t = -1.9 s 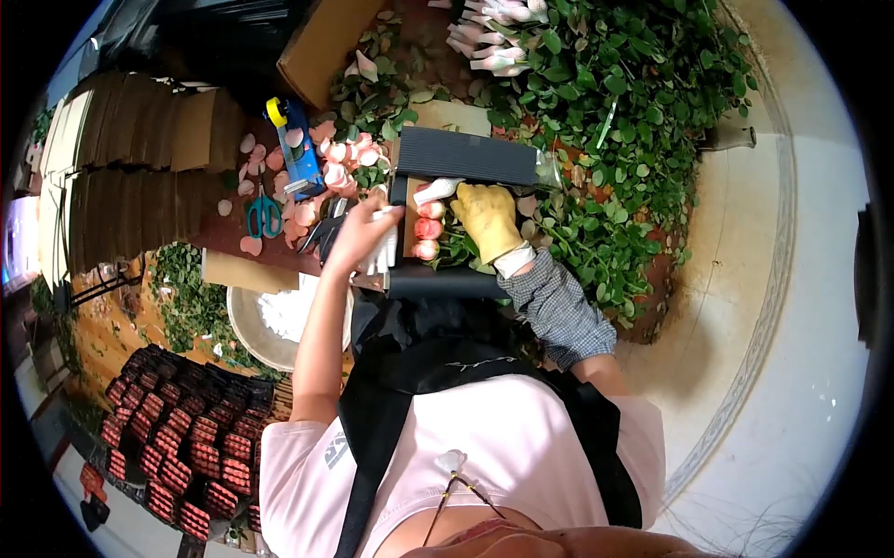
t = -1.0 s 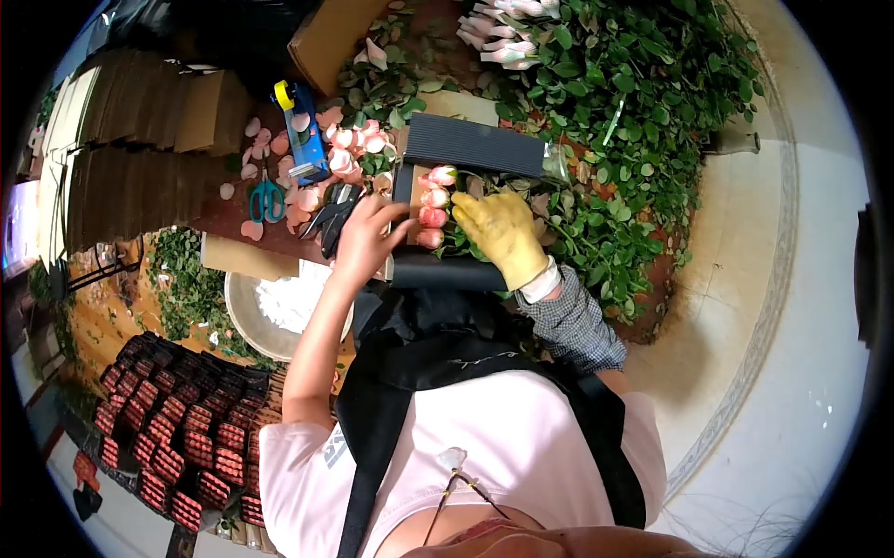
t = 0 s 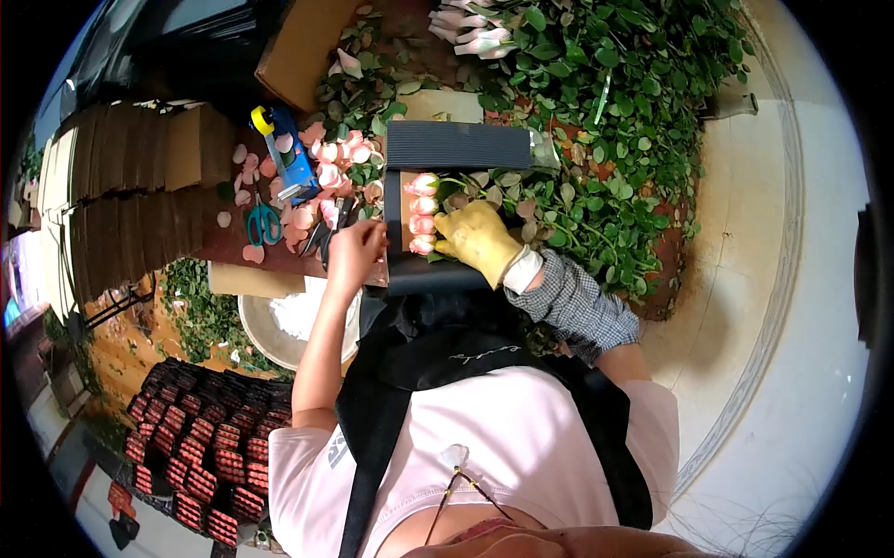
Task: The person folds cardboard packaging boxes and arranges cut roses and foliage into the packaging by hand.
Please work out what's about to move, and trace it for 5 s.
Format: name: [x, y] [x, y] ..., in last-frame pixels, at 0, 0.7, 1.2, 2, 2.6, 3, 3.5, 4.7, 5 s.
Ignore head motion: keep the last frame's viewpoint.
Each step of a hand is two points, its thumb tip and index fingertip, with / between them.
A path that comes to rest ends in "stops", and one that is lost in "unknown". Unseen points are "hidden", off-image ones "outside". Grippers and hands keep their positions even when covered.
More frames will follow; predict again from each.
black corrugated wrapping sheet: [447, 213] [447, 213] [447, 213] [447, 213] [447, 213] [447, 213] [471, 262] [444, 218] [448, 220]
pink rose: [423, 205] [423, 205] [423, 205] [408, 193] [412, 198] [417, 198] [417, 198] hidden hidden
left hand: [380, 227]/[379, 226] [387, 223]/[387, 214] [424, 252]/[423, 252] [430, 249]/[424, 236] [417, 202]/[397, 184] [417, 202]/[401, 187] [411, 194]/[399, 185] [198, 152]/[170, 150] [355, 221]/[357, 210]
right hand: [440, 246]/[446, 228] [429, 249]/[441, 235] [430, 216]/[441, 212] [440, 198]/[439, 190] [432, 216]/[437, 192] [436, 205]/[427, 179] [492, 327]/[474, 310] [443, 229]/[430, 180] [444, 226]/[431, 184]

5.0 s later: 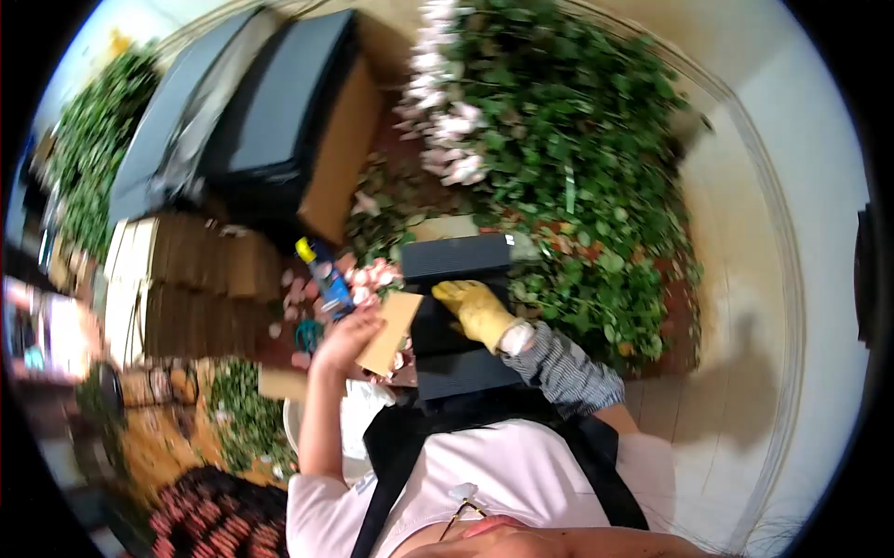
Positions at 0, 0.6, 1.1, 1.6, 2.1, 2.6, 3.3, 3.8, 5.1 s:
black corrugated wrapping sheet: [458, 318] [452, 317] [459, 295] [455, 297] [457, 301] [466, 315] [457, 303] stops
brown cardboard strip: [390, 332] [433, 321] [441, 310] [441, 311] [440, 312] [441, 311] [435, 303] stops
leafy roses with white bud sleeves: hidden hidden hidden [531, 120] [515, 181] [553, 220] [540, 322] [540, 330] [529, 322]
left hand: [381, 320]/[383, 314] [428, 318]/[411, 319] [463, 361]/[453, 340] [458, 363]/[455, 340] [458, 361]/[453, 337] [474, 348]/[444, 327] [444, 349]/[449, 323] [449, 347]/[458, 313] [440, 350]/[449, 312]
right hand: [453, 321]/[438, 289] [451, 322]/[436, 290] [541, 180]/[529, 155] [560, 120]/[557, 118] [531, 164]/[526, 165] [615, 221]/[601, 205] [580, 321]/[570, 304] [569, 332]/[564, 328] [620, 159]/[622, 153]

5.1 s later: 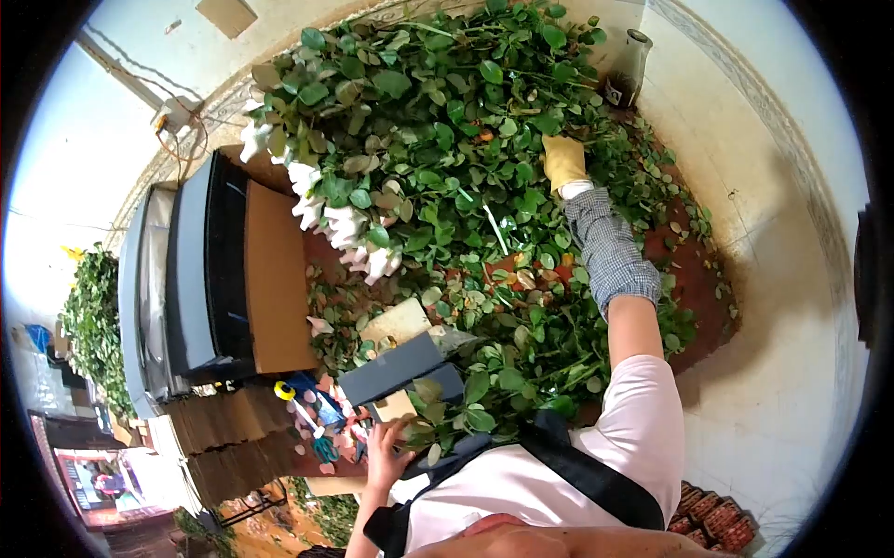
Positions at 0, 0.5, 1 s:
leafy rose stem with white bud sleeve: [489, 146] [498, 167] [463, 198]
right hand: [547, 151]/[547, 141] [583, 203]/[582, 180] [514, 208]/[511, 192]

